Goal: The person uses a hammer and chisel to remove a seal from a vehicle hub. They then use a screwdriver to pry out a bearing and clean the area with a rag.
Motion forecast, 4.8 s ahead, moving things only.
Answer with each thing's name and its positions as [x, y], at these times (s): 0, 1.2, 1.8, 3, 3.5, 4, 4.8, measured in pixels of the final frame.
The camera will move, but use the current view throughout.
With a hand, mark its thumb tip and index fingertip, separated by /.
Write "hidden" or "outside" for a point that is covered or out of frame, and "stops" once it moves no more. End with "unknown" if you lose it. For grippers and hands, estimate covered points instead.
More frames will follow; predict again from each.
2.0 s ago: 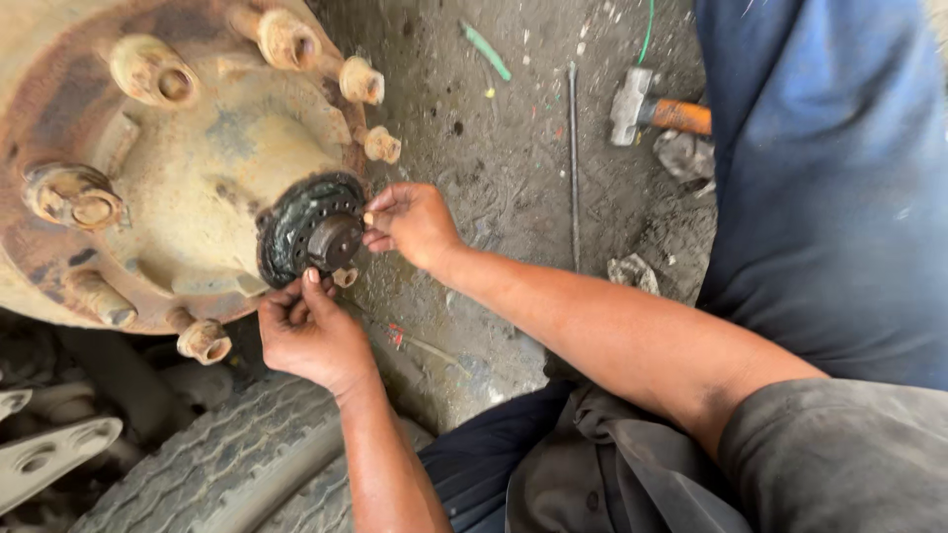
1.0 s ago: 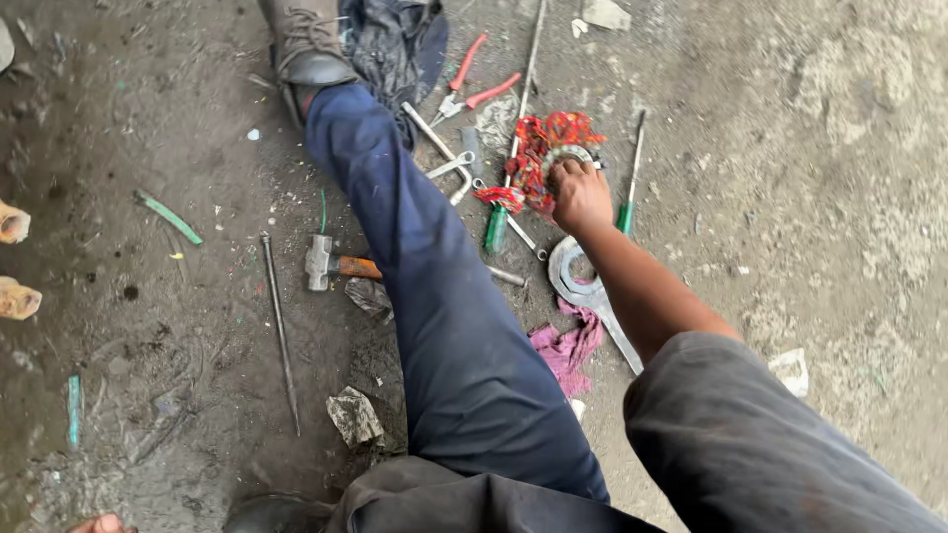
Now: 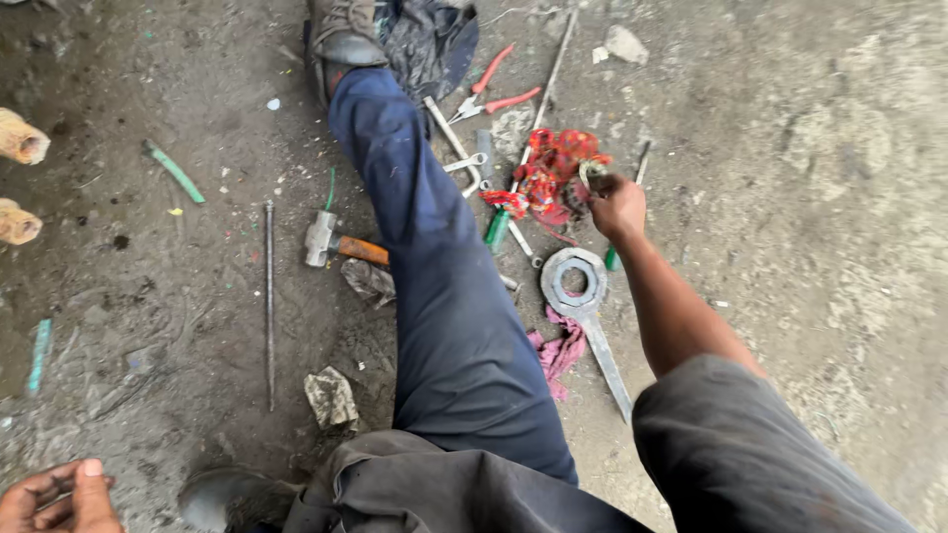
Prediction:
thin silver lock washer: [592, 176] outside outside outside outside outside outside
left hand: [94, 477]/[78, 483] [182, 469]/[196, 454] [25, 444]/[31, 418] [38, 396]/[32, 402] [13, 390]/outside [15, 384]/[2, 397] outside
right hand: [590, 195]/[597, 181] [369, 435]/[339, 394] [79, 419]/[29, 409] [130, 282]/[134, 273] [91, 264]/[95, 257] [85, 264]/[91, 260] [85, 253]/[105, 244]

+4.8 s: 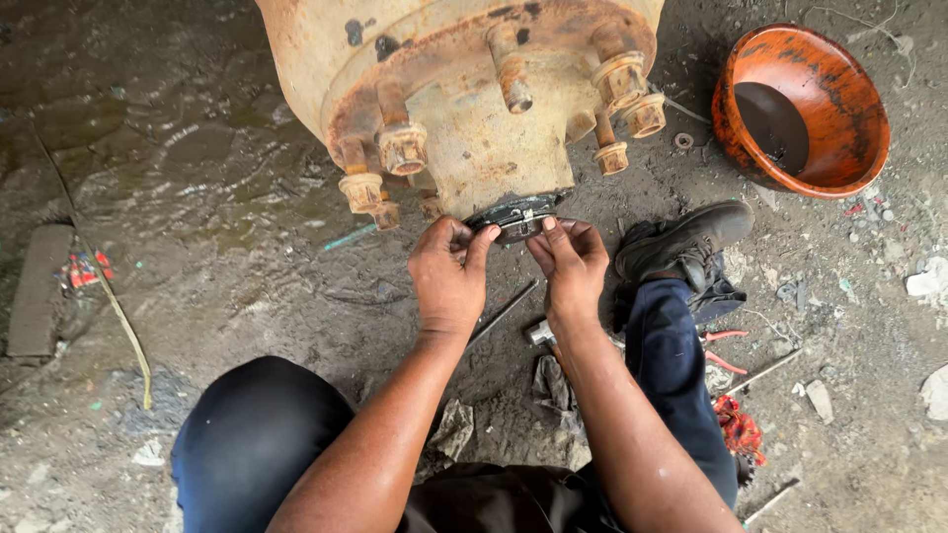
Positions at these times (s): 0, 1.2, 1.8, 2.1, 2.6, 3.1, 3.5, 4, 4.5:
thin silver lock washer: [515, 222] [502, 213] hidden hidden hidden hidden hidden [487, 209] [487, 209]
large steel ring spanner: hidden hidden [716, 472] [716, 472] outside outside outside outside [606, 480]
dark octagonal axle nut: hidden hidden hidden [648, 513] [648, 513] [652, 506] [763, 506] [651, 459] [548, 421]
left hand: [495, 226]/[470, 242] [506, 217]/[508, 244] [491, 212]/[490, 233] [475, 216]/[462, 232] [409, 231]/[408, 235] [493, 277]/[475, 281] [520, 303]/[514, 296] [671, 441]/[682, 411] [519, 341]/[563, 363]
right hand: [553, 223]/[556, 226] [557, 225]/[534, 227] [488, 254]/[481, 230] [693, 456]/[707, 439] outside outside outside outside outside

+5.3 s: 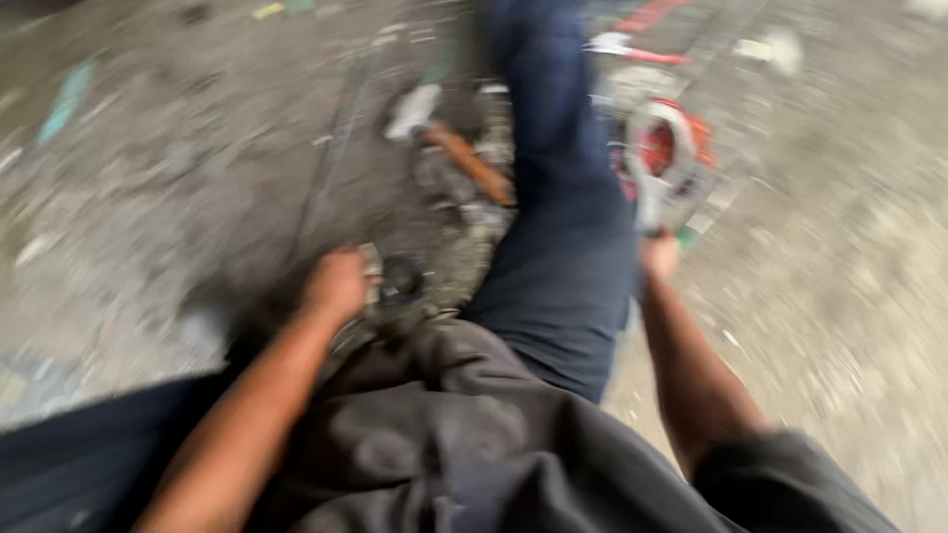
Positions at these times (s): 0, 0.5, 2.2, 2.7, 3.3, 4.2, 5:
large steel ring spanner: [652, 200] [578, 116] [680, 345] stops
dark octagonal axle nut: [397, 281] [349, 272] hidden [325, 360] [377, 417] [373, 392] [329, 353]
pink-purple rag: hidden hidden [818, 324] [698, 448] [464, 352] [327, 304] [342, 312]
left hand: [371, 273]/[360, 265] [352, 293]/[352, 290] [285, 256]/[270, 269] [253, 339]/[313, 310] [308, 423]/[370, 384] [253, 345]/[383, 346] [246, 319]/[313, 275]
right hand: [583, 242]/[598, 238] [558, 252]/[570, 252] [849, 388]/[838, 370] [927, 524]/[861, 389] [444, 405]/[428, 320] [379, 407]/[340, 415] [361, 399]/[349, 358]

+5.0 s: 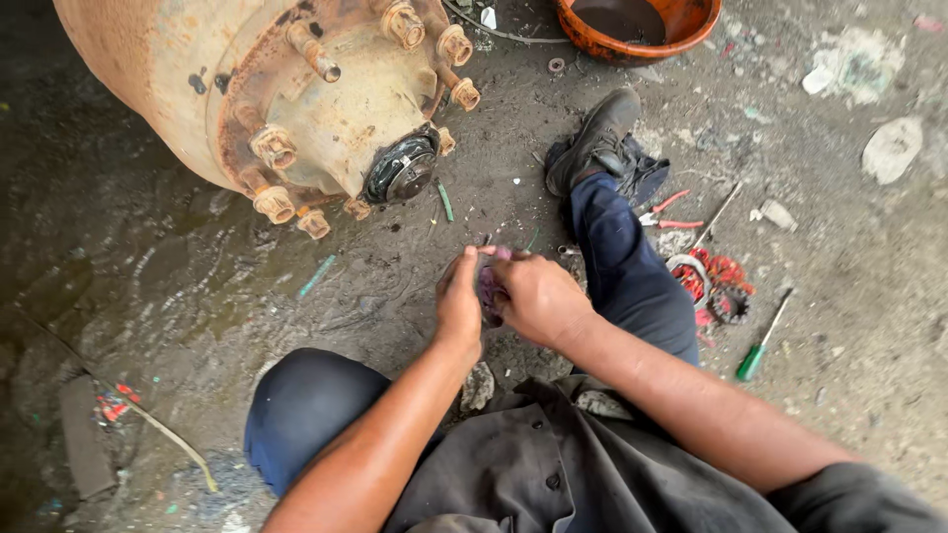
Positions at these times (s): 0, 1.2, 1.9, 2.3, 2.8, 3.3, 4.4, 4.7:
dark octagonal axle nut: [487, 289] [496, 303] [518, 293] [536, 284] [499, 304] [489, 311] [462, 277] [447, 283]
pink-purple rag: [493, 281] [499, 300] [553, 325] [437, 275] [435, 284] [479, 362] [441, 343] [443, 339]
left hand: [467, 249]/[489, 249] [469, 258]/[498, 267] [556, 297]/[556, 271] [418, 255]/[413, 252] [409, 272]/[410, 252] [463, 306]/[459, 302] [461, 288]/[458, 296] [468, 301]/[443, 266]
right hand: [503, 299]/[501, 279] [495, 351]/[491, 250] [547, 301]/[494, 277] [586, 303]/[523, 267] [542, 312]/[480, 275] [495, 359]/[488, 268] [462, 315]/[451, 232] [438, 349]/[444, 216]

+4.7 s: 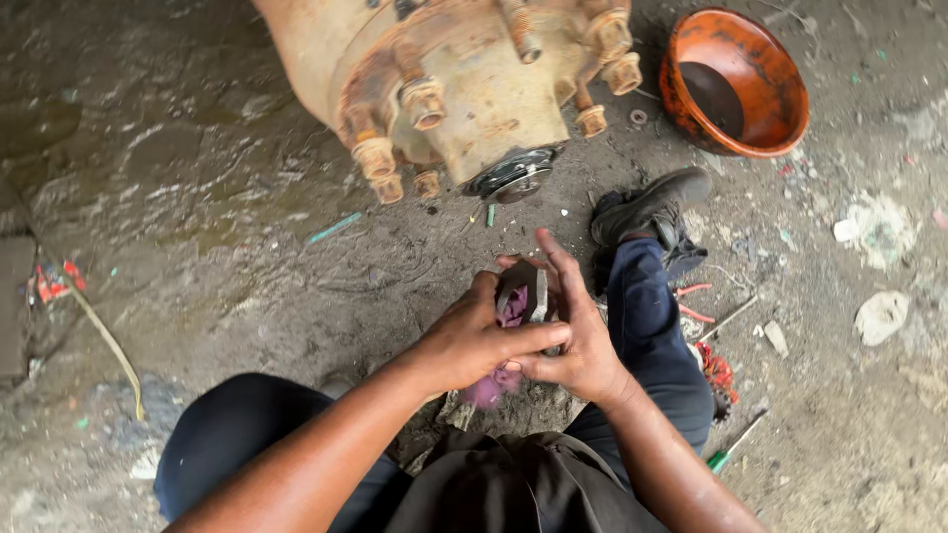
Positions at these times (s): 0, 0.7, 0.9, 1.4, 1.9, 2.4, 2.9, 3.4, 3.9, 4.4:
thin silver lock washer: [517, 179] [517, 179] [517, 179] [517, 179] [517, 179] [517, 179] [517, 179] [548, 170] [535, 164] [540, 174]
dark octagonal axle nut: [524, 302] [426, 266] [438, 267] [429, 226] [416, 240] [398, 234] [419, 247] [422, 258] [435, 250] [427, 260]
pink-purple rag: [499, 355] [536, 202] [538, 198] [504, 221] [543, 197] [547, 223] [507, 234] [501, 228] [504, 227] [515, 232]
left hand: [552, 331]/[510, 279] [475, 302]/[429, 239] [492, 313]/[442, 244] [477, 251]/[437, 211] [463, 267]/[424, 230] [447, 262]/[409, 229] [471, 276]/[428, 237] [473, 284]/[427, 241] [485, 281]/[441, 244] [475, 284]/[432, 252]
right hand: [506, 369]/[542, 234] [549, 198]/[560, 187] [550, 180]/[567, 181] [508, 253]/[505, 233] [547, 194]/[558, 180] [593, 216]/[594, 209] [520, 207]/[559, 192] [500, 194]/[555, 180] [492, 186]/[549, 174] [520, 195]/[552, 190]

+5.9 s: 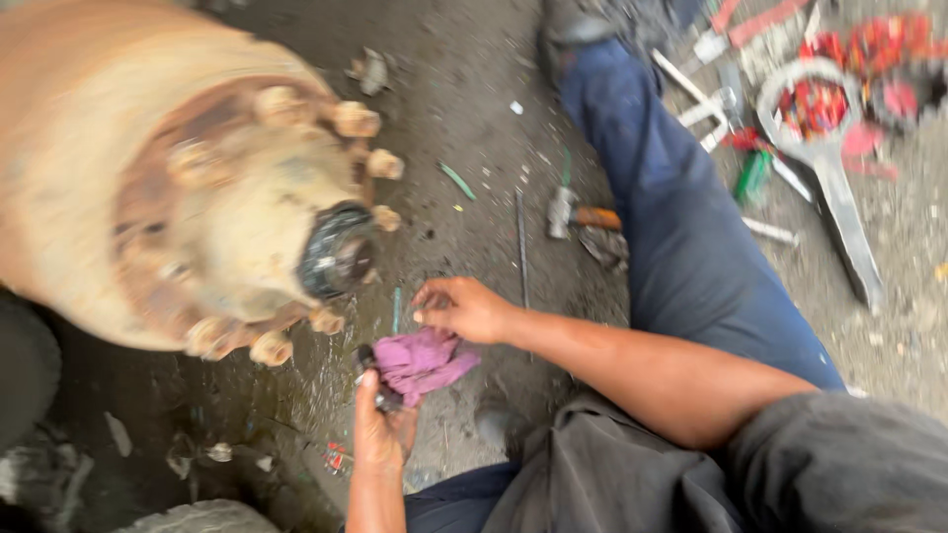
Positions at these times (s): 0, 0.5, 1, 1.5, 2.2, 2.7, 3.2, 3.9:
thin silver lock washer: [344, 253] [344, 253] [344, 253] [344, 253] [344, 253] [304, 292] [299, 300] [315, 305]
dark octagonal axle nut: [376, 379] [372, 389] [314, 388] [338, 370] [360, 357] stops
pink-purple rag: [421, 363] [419, 366] [352, 341] [357, 336] [343, 325] [339, 325] [332, 324] [349, 325]
left hand: [370, 369]/[387, 348] [365, 382]/[374, 361] [355, 378]/[289, 368] [391, 359]/[314, 342] [411, 350]/[307, 334] stops
right hand: [420, 318]/[420, 310] [405, 305]/[395, 298] [384, 283]/[375, 277] [370, 293]/[369, 279] [341, 286]/[358, 285] [338, 266]/[351, 282] [332, 268]/[346, 285] [344, 272]/[350, 288]

